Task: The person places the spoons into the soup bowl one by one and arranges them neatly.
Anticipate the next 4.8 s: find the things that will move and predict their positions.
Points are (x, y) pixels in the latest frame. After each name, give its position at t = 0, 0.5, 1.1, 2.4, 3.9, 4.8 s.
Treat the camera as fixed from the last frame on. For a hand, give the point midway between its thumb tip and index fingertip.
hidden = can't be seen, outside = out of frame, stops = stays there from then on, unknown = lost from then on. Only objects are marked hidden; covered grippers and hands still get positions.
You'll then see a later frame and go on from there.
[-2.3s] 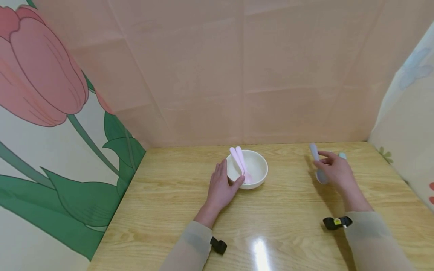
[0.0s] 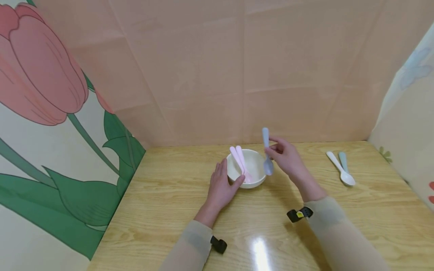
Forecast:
grey-blue plastic spoon: (267, 151) (260, 153) (251, 157) (248, 161) (246, 163) (245, 165)
right hand: (274, 143) (266, 144) (258, 146) (256, 149) (255, 151) (259, 149)

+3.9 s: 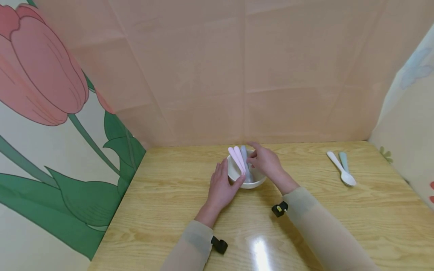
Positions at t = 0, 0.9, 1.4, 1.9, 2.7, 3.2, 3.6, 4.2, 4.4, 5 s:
right hand: (256, 151) (259, 150) (272, 148) (288, 148) (313, 146) (328, 145) (337, 145) (345, 151) (346, 153) (346, 158)

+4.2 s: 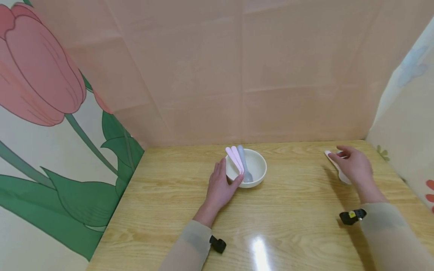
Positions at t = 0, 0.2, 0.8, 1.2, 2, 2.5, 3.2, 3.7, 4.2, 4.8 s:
white plastic spoon: (338, 167) (338, 167) (337, 166) (338, 166) (337, 168) (336, 167) (335, 161) (320, 152) (297, 150) (273, 152)
right hand: (343, 150) (344, 152) (343, 158) (344, 160) (345, 166) (345, 164) (341, 154) (324, 148) (303, 146) (280, 146)

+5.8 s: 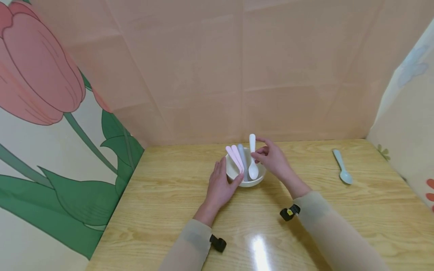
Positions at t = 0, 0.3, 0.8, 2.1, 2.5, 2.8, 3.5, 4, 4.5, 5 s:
white plastic spoon: (253, 157) (251, 158) (249, 160) (247, 163) stops
right hand: (262, 146) (260, 146) (258, 147) (258, 148) (258, 148) (257, 148) (263, 147) (273, 146) (290, 145) (307, 145)

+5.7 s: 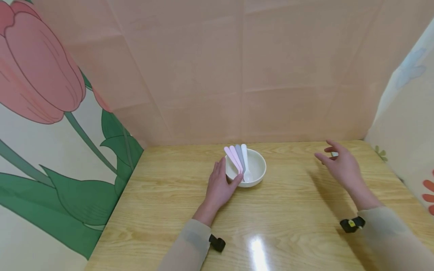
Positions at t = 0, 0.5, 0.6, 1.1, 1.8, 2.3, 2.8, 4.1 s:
mint green plastic spoon: (336, 156) (336, 156) (336, 156) (336, 156) (336, 156) (336, 156) (336, 156) (342, 171)
right hand: (330, 146) (343, 148) (346, 148) (355, 151) (358, 156) (356, 158) (353, 160) (352, 162)

